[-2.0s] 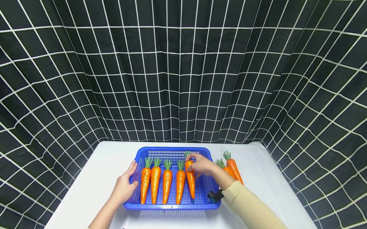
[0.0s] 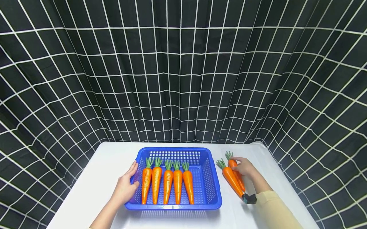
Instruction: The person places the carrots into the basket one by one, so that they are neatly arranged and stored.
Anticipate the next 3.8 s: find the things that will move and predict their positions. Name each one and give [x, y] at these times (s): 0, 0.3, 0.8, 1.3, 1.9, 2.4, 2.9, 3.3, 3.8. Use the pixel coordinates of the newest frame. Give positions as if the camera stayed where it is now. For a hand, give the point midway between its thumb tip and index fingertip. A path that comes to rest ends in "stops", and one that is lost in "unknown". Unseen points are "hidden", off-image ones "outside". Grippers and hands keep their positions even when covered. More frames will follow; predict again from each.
orange carrot with green top: [236, 173] [237, 172] [218, 150] [169, 172] [164, 179] stops
orange carrot with green top: [232, 180] [232, 180] [232, 180] [232, 180] [232, 180] [232, 180] [229, 164] [198, 157] [180, 178]
right hand: [236, 163] [237, 162] [222, 141] [171, 161] [179, 158] [224, 157] [228, 155] [195, 148] [179, 169]

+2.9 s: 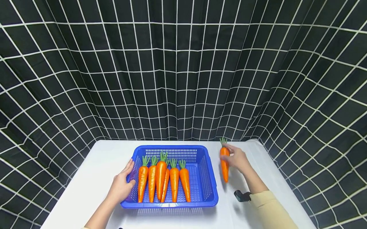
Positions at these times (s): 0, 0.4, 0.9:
orange carrot with green top: [225, 162] [192, 157] [175, 177]
right hand: [225, 152] [192, 146] [176, 168]

